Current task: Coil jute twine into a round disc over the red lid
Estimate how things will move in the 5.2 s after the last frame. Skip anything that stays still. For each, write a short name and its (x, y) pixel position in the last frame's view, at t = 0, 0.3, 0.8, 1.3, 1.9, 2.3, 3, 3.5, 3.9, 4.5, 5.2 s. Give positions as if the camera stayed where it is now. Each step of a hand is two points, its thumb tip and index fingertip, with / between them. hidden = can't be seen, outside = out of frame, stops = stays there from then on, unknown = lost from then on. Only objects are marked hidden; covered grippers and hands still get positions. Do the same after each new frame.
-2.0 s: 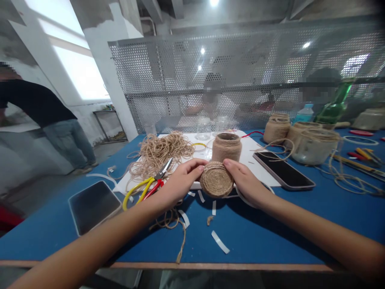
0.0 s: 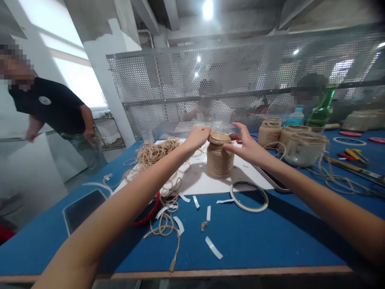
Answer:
left hand: (211, 128)/(213, 136) (218, 131)/(215, 140) (223, 133)/(222, 129) (225, 139)/(228, 137) (225, 140)/(228, 136) (225, 140)/(229, 137) (224, 141)/(226, 137) (224, 138)/(225, 130) (227, 138)/(228, 133) (232, 143)/(228, 131) (232, 153)/(232, 127)
right hand: (225, 146)/(232, 124) (226, 143)/(233, 123) (227, 152)/(223, 133) (227, 155)/(223, 136) (226, 156)/(223, 136) (227, 156)/(224, 136) (226, 155)/(225, 134) (226, 154)/(224, 134) (228, 152)/(226, 131) (231, 154)/(231, 133) (235, 158)/(237, 133)

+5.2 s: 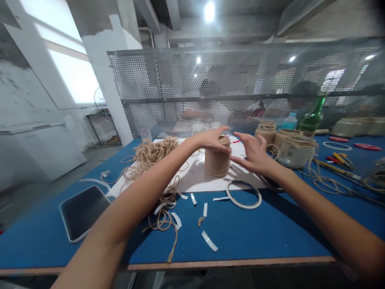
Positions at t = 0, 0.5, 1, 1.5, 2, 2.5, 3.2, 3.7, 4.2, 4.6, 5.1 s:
left hand: (230, 152)/(231, 129) (229, 151)/(230, 130) (229, 152)/(230, 132) (229, 152)/(227, 132) (230, 152)/(226, 133) (232, 151)/(228, 131) (152, 160)/(150, 162) (157, 156)/(154, 158) (158, 148)/(157, 151) (164, 141)/(167, 142) (190, 185)/(187, 185)
right hand: (232, 158)/(234, 134) (235, 157)/(237, 134) (234, 158)/(233, 137) (234, 158)/(232, 140) (235, 157)/(232, 143) (235, 156)/(232, 144) (232, 155)/(226, 150) (210, 167)/(205, 167) (177, 157)/(176, 158) (171, 153)/(165, 134) (194, 180)/(193, 178)

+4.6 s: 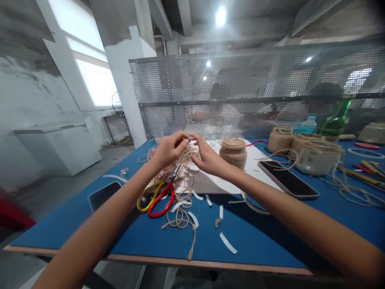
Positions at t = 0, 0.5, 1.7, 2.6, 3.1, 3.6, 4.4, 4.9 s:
left hand: (188, 142)/(190, 143) (211, 185)/(207, 185) (212, 193)/(209, 192) (213, 181)/(209, 178) (207, 167)/(206, 168) (179, 158)/(176, 159) (173, 149)/(173, 142) (164, 142)/(166, 137)
right hand: (194, 154)/(188, 136) (213, 181)/(212, 178) (215, 191)/(214, 186) (215, 177)/(212, 179) (231, 150)/(223, 157) (272, 125)/(254, 132) unknown

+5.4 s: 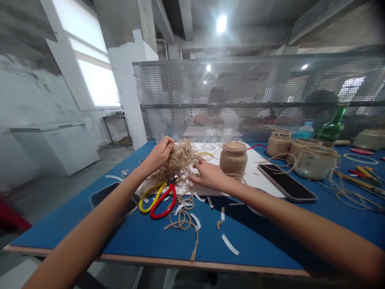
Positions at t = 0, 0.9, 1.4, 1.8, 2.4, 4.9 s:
left hand: (171, 146)/(175, 146) (168, 147)/(177, 150) (173, 156)/(173, 157) (138, 141)/(139, 144) (184, 156)/(189, 151) (181, 169)/(177, 169)
right hand: (190, 178)/(197, 173) (230, 150)/(233, 153) (249, 144)/(256, 147) (290, 147)/(298, 149) (302, 150)/(303, 150) unknown

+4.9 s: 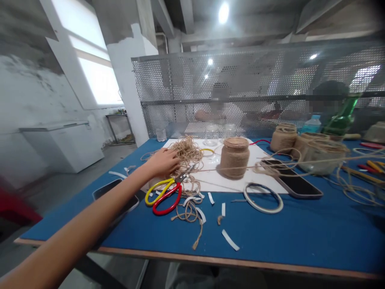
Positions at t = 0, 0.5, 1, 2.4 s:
tangled bundle of jute twine: (180, 157) (179, 157) (172, 158) (173, 160)
left hand: (180, 166)/(176, 166) (174, 155)/(176, 153) (211, 172)/(208, 173) (247, 111)/(238, 131)

